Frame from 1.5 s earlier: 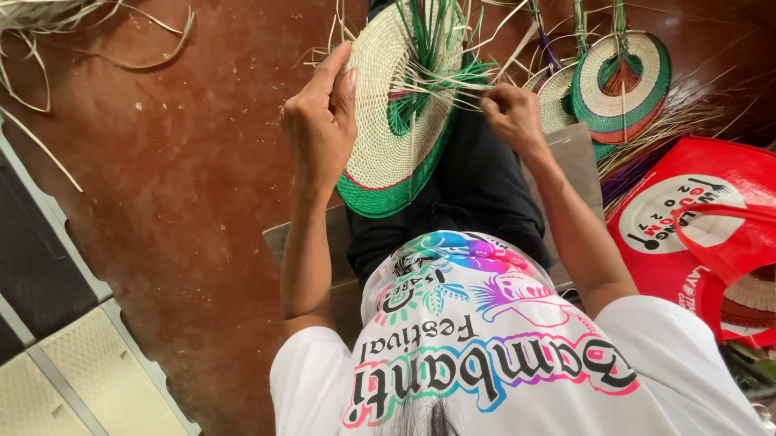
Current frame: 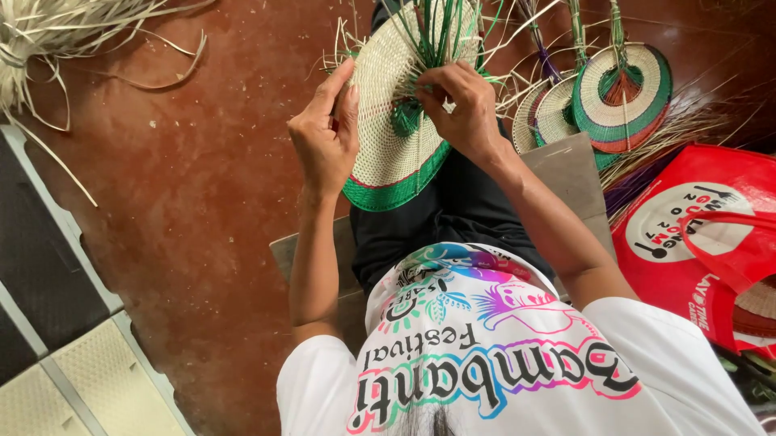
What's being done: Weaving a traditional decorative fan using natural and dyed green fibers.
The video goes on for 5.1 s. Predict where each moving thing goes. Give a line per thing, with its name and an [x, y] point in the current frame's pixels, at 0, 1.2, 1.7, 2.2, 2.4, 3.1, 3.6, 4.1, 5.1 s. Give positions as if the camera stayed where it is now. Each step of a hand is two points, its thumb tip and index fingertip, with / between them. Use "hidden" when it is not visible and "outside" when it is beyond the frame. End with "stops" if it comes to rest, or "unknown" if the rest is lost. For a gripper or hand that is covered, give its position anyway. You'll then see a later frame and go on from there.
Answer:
left hand: [354, 92]/[347, 65] [360, 96]/[354, 70] [363, 98]/[356, 71] [369, 99]/[362, 72] [368, 100]/[361, 72] [354, 102]/[347, 78] [359, 100]/[351, 74] [348, 98]/[342, 76] [351, 103]/[344, 79]
right hand: [419, 93]/[419, 83] [493, 135]/[493, 138] [438, 99]/[425, 92] [423, 97]/[424, 93] [426, 97]/[427, 95] [525, 117]/[523, 122] [456, 106]/[452, 80] [516, 30]/[528, 32] [420, 86]/[415, 76]

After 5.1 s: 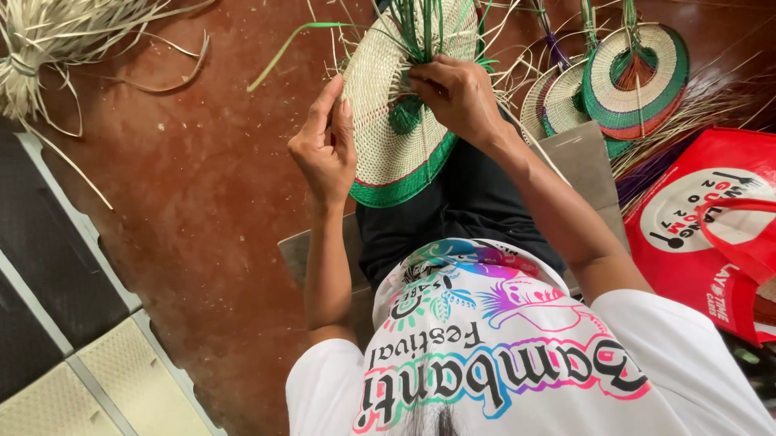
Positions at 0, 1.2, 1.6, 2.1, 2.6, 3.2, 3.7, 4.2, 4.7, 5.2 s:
round woven cream and green fan with loose fibers: [410, 97] [413, 101] [414, 102] [415, 100] [419, 101] stops
left hand: [345, 105]/[336, 80] [347, 109]/[339, 86] [349, 108]/[341, 84] [352, 109]/[344, 84] [355, 109]/[349, 87] [349, 113]/[343, 90] [362, 114]/[355, 91] stops
right hand: [416, 83]/[411, 73] [490, 103]/[490, 104] [514, 113]/[516, 108] [424, 87]/[421, 81] [457, 97]/[459, 101] [547, 104]/[551, 100] [427, 83]/[427, 74] [440, 95]/[439, 93] [540, 131]/[540, 131] [453, 95]/[447, 83]

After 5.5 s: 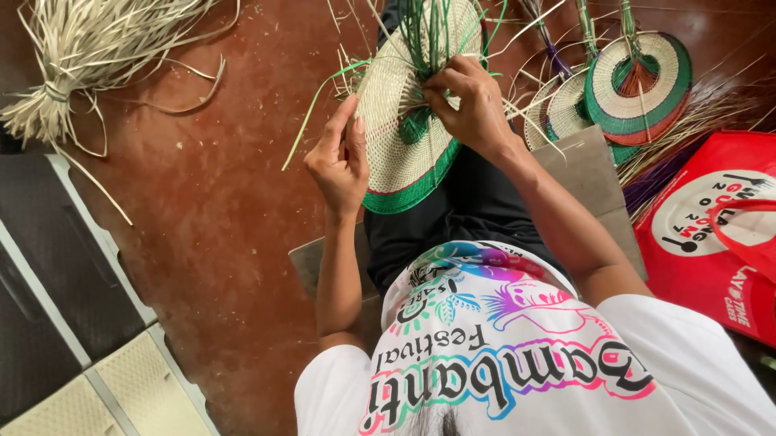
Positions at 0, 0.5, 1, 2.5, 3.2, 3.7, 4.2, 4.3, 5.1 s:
round woven cream and green fan with loose fibers: [421, 108] [423, 112] [426, 109] [423, 113] [408, 105] [396, 95] [436, 24] stops
left hand: [358, 123]/[350, 101] [362, 127]/[359, 106] [363, 124]/[357, 104] [358, 129]/[356, 109] [332, 111]/[325, 91] [324, 97]/[319, 75] [469, 100]/[473, 94] [428, 63]/[422, 42] [461, 69]/[460, 55]
right hand: [430, 94]/[429, 88] [472, 119]/[473, 120] [459, 103]/[448, 93] [465, 120]/[464, 121] [457, 160]/[452, 144] [422, 198]/[422, 123] [457, 147]/[454, 136] [472, 131]/[470, 118] [504, 93]/[510, 94]

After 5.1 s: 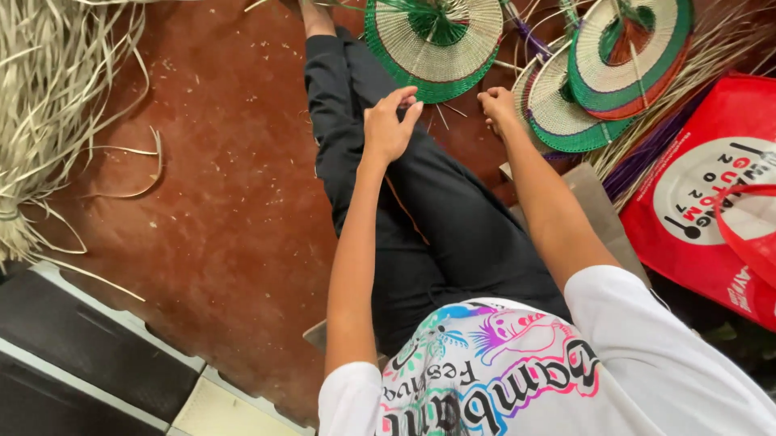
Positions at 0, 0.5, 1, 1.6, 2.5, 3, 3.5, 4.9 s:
round woven cream and green fan with loose fibers: [434, 24] [403, 36] [501, 48] [288, 306] [275, 356] [304, 312] [316, 297] [327, 303]
left hand: [418, 108]/[415, 91] [359, 149]/[363, 134] [360, 196]/[358, 183] [299, 249]/[303, 243] [305, 290]/[303, 282] [305, 293]/[295, 287] [298, 285]/[285, 276] [280, 262]/[292, 256]
right hand: [479, 95]/[486, 93] [458, 74]/[479, 78] [538, 7]/[527, 6] [412, 295]/[404, 285] [367, 217]/[365, 216] unknown

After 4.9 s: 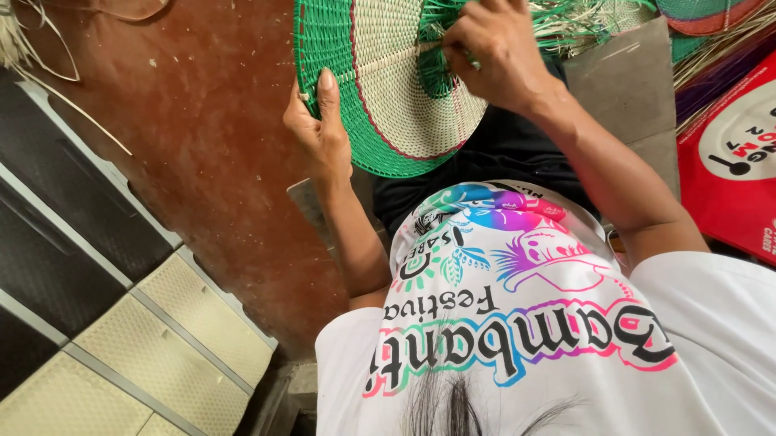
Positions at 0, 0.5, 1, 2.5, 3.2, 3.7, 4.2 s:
round woven cream and green fan with loose fibers: [415, 51] [421, 52] [431, 45] [407, 58] [415, 51] [415, 43] [414, 42]
left hand: [326, 77]/[339, 77] [334, 69]/[342, 67] [342, 62]/[351, 61] [323, 72]/[330, 71] [342, 68]/[335, 69] [342, 65]/[331, 70] [341, 60]/[330, 65]

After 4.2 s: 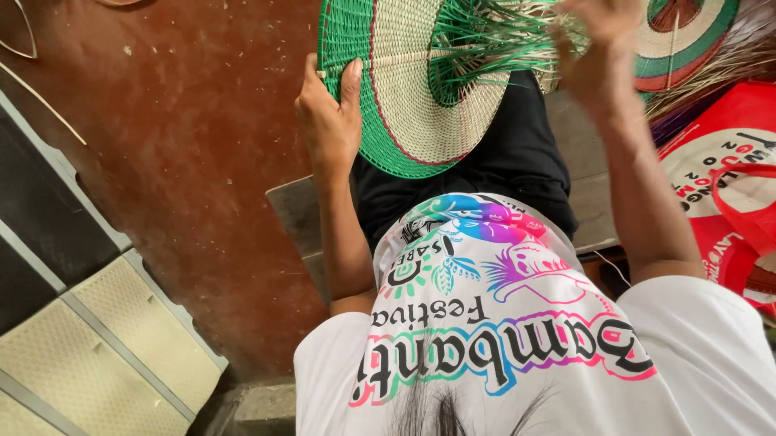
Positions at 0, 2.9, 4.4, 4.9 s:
round woven cream and green fan with loose fibers: [428, 56] [429, 50] [413, 46] [396, 47]
left hand: [359, 62]/[344, 67] [357, 80]/[339, 76] [344, 80]/[319, 73] [325, 76]/[312, 73]

